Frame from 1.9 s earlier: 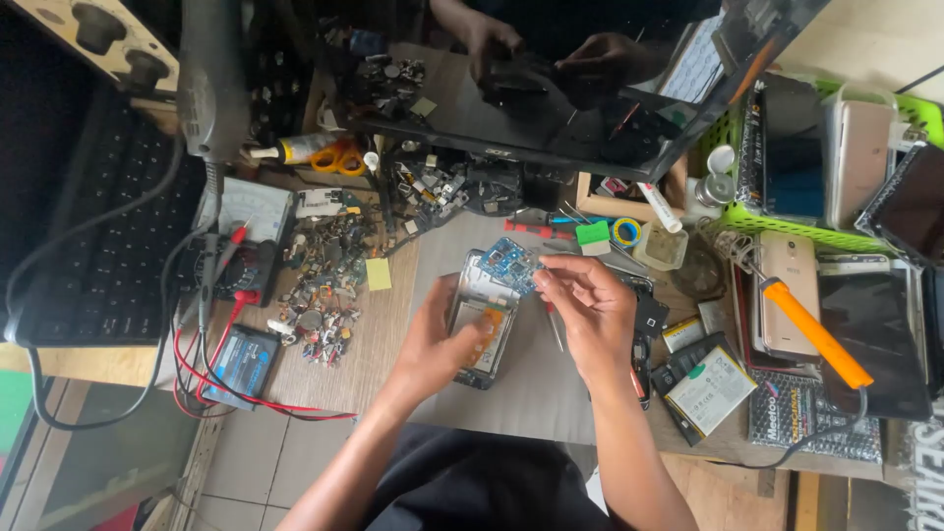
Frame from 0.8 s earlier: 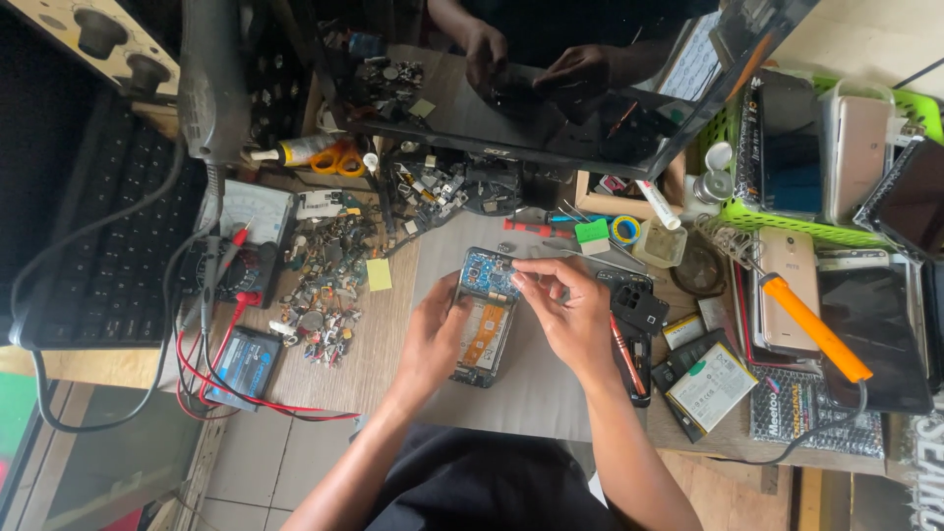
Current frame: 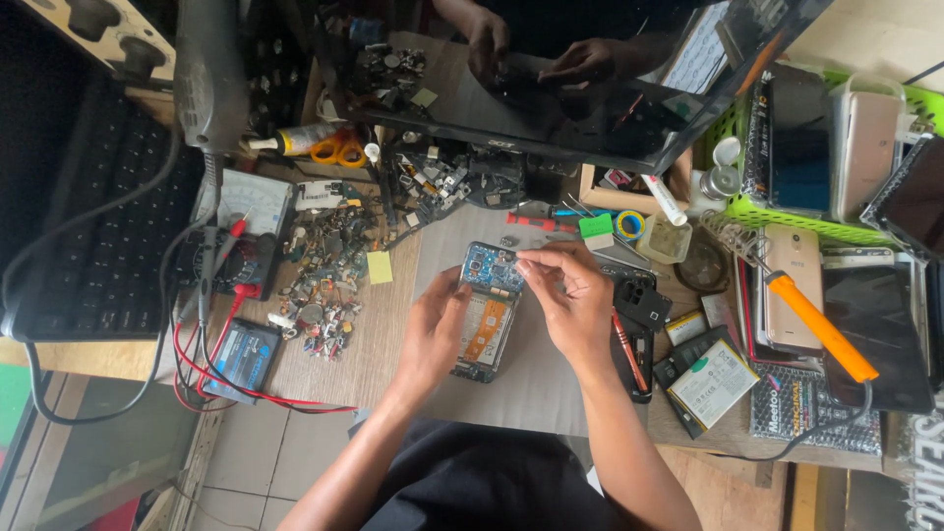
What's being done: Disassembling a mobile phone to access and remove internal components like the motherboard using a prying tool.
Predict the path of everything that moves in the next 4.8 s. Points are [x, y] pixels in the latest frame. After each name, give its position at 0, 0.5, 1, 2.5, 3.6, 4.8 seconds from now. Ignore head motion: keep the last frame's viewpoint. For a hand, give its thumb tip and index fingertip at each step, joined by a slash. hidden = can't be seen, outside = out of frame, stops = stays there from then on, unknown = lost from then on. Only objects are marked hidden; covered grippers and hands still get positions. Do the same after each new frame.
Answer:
right hand: [519, 265]/[519, 251] [516, 266]/[515, 252] [517, 266]/[514, 252] [511, 275]/[511, 259] [488, 285]/[511, 263] [523, 275]/[527, 261]

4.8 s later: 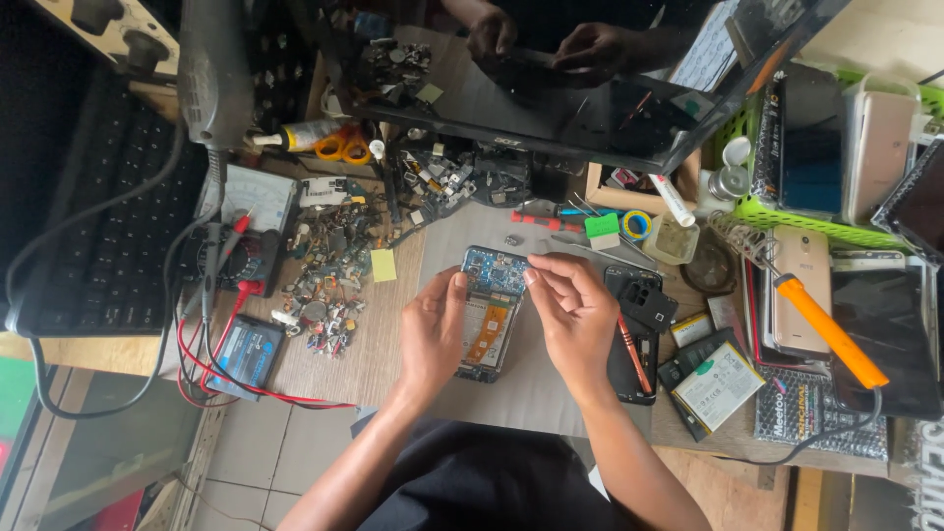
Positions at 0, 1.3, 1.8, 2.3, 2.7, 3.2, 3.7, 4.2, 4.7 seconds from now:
blue phone motherboard: [496, 271] [494, 268] [491, 261] [486, 262] [486, 262] [490, 266] [492, 279] [496, 281] [475, 265]
left hand: [457, 277]/[471, 276] [487, 281]/[484, 270] [487, 280]/[481, 266] [481, 281]/[475, 269] [483, 283]/[474, 267] [479, 295]/[474, 265] [498, 322]/[479, 281] [500, 329]/[481, 284] [484, 309]/[458, 279]
right hand: [528, 275]/[532, 261] [499, 247]/[501, 242] [497, 256]/[499, 234] [493, 271]/[501, 240] [502, 264]/[505, 236] [524, 301]/[529, 273] [506, 305]/[523, 269] [511, 306]/[524, 272] [704, 306]/[724, 283]

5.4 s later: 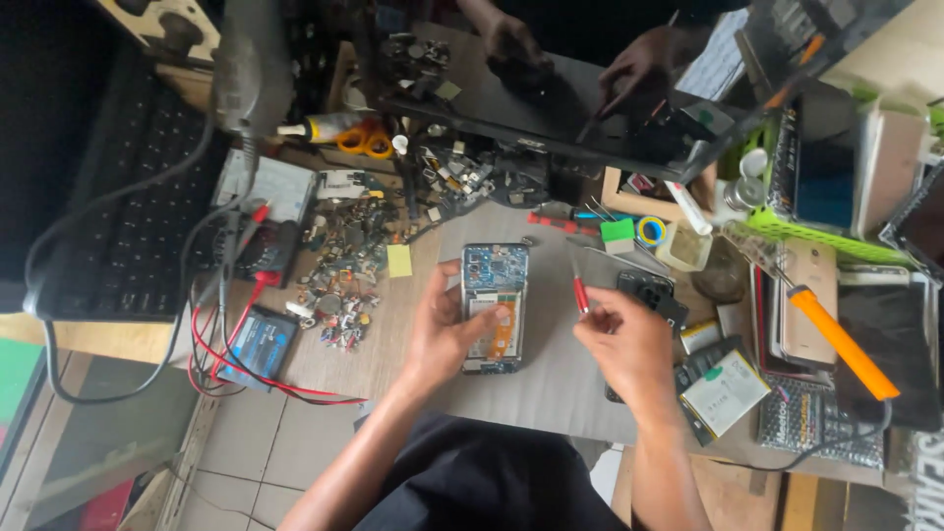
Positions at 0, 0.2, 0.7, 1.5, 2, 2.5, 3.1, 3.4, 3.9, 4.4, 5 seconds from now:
opened smartphone chassis: [494, 308] [496, 308] [495, 309] [495, 309] [495, 308] [496, 308] [495, 306] [495, 307] [495, 307] [504, 306] [517, 309]
blue phone motherboard: [496, 265] [499, 267] [498, 266] [497, 266] [497, 265] [496, 265] [495, 262] [496, 258] [496, 258] [510, 263] [521, 266]
metal tweezers with red grip: [580, 292] [622, 291] [572, 285] [569, 284] [570, 285] [569, 289] [577, 282] [569, 286] [560, 287] [565, 290] [571, 295]
left hand: [506, 312]/[480, 269] [506, 311]/[485, 269] [507, 312]/[488, 269] [508, 313]/[487, 267] [509, 313]/[486, 267] [508, 312]/[487, 268] [516, 320]/[468, 264] [509, 307]/[503, 287] [499, 297]/[497, 287] [472, 282]/[481, 296] [398, 281]/[370, 297]
right hand: [584, 323]/[583, 297] [585, 302]/[609, 267] [536, 288]/[543, 275] [532, 290]/[539, 276] [533, 290]/[539, 278] [530, 294]/[536, 282] [545, 288]/[550, 277] [541, 294]/[543, 284] [531, 296]/[537, 287] [533, 309]/[541, 308] [542, 311]/[539, 289]

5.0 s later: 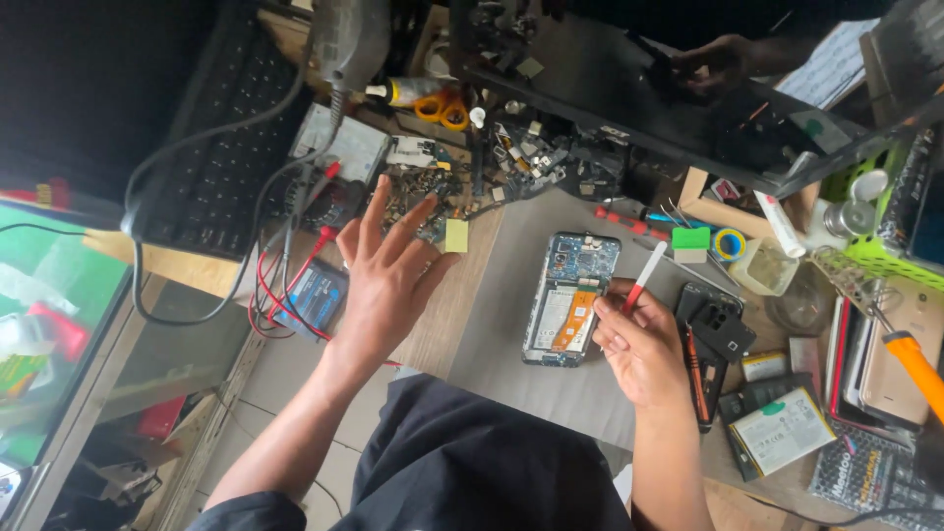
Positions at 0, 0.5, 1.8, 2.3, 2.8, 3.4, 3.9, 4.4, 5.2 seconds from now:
opened smartphone chassis: [571, 301] [577, 294] [590, 315] [596, 310] [612, 293] [608, 295] stops
blue phone motherboard: [583, 258] [592, 251] [610, 260] [614, 261] [632, 246] [634, 232] stops
metal tweezers with red grip: [633, 296] [643, 293] [728, 326] [752, 326] [796, 323] [781, 312] [793, 316] stops
left hand: [461, 252]/[430, 262] [471, 262]/[422, 267] [606, 327]/[603, 279] [609, 326]/[609, 277] [623, 314]/[624, 264] [626, 308]/[627, 256] [636, 312]/[644, 252] [632, 311]/[632, 257] [630, 306]/[633, 260]
right hand: [596, 308]/[597, 285] [608, 305]/[609, 282] [670, 313]/[696, 297] [697, 312]/[711, 297] [729, 304]/[751, 284] [711, 294]/[733, 275] [721, 296]/[744, 278] stops

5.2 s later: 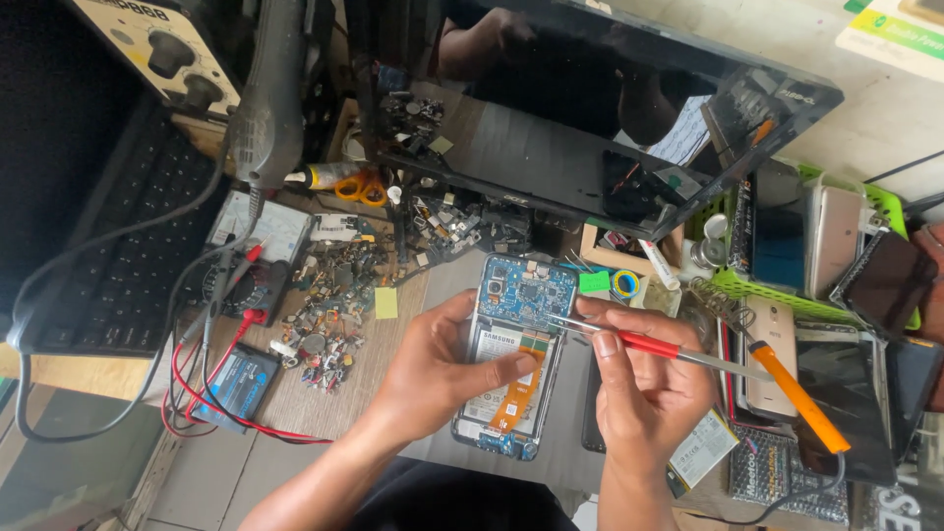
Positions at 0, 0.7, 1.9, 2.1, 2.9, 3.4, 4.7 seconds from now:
blue phone motherboard: [528, 292] [522, 291] [522, 290] [520, 292] [523, 293] [524, 296] [539, 318]
metal tweezers with red grip: [656, 348] [647, 364] [642, 364] [651, 358] [657, 352] [664, 351] [600, 345]
left hand: [533, 358]/[532, 316] [533, 357]/[528, 313] [532, 354]/[526, 313] [530, 355]/[524, 312] [531, 355]/[529, 314] [532, 357]/[534, 316] [540, 370]/[530, 352]
right hand: [602, 336]/[616, 319] [590, 345]/[602, 329] [586, 343]/[597, 328] [596, 344]/[611, 329] [612, 343]/[621, 328] [617, 344]/[624, 325] [548, 348]/[566, 321]

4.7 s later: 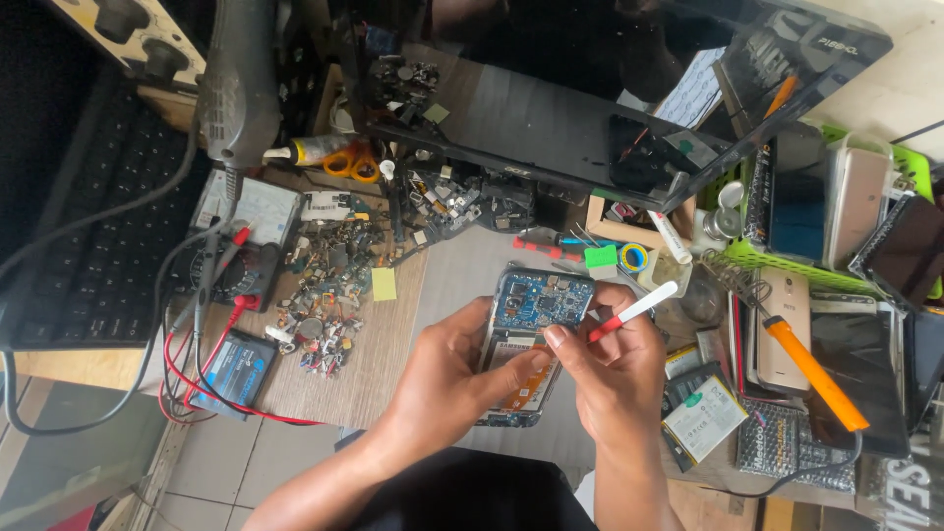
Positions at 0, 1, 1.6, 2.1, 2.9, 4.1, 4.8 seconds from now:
opened smartphone chassis: [528, 347] [530, 346] [529, 344] [528, 346] [524, 349] [505, 339] [506, 336]
blue phone motherboard: [543, 299] [546, 298] [543, 296] [546, 298] [549, 303] [524, 287] [525, 287]
metal tweezers with red grip: [608, 326] [603, 323] [601, 318] [601, 319] [601, 314] [607, 312] [615, 350]
left hand: [545, 356]/[534, 336] [546, 346]/[538, 327] [547, 358]/[540, 319] [550, 358]/[543, 323] [541, 362]/[540, 316] [525, 353]/[522, 302] [526, 350]/[524, 308]
right hand: [552, 331]/[572, 301] [555, 326]/[570, 284] [554, 325]/[570, 284] [553, 325]/[569, 286] [545, 329]/[565, 280] [569, 320]/[564, 267] [554, 346]/[559, 328]

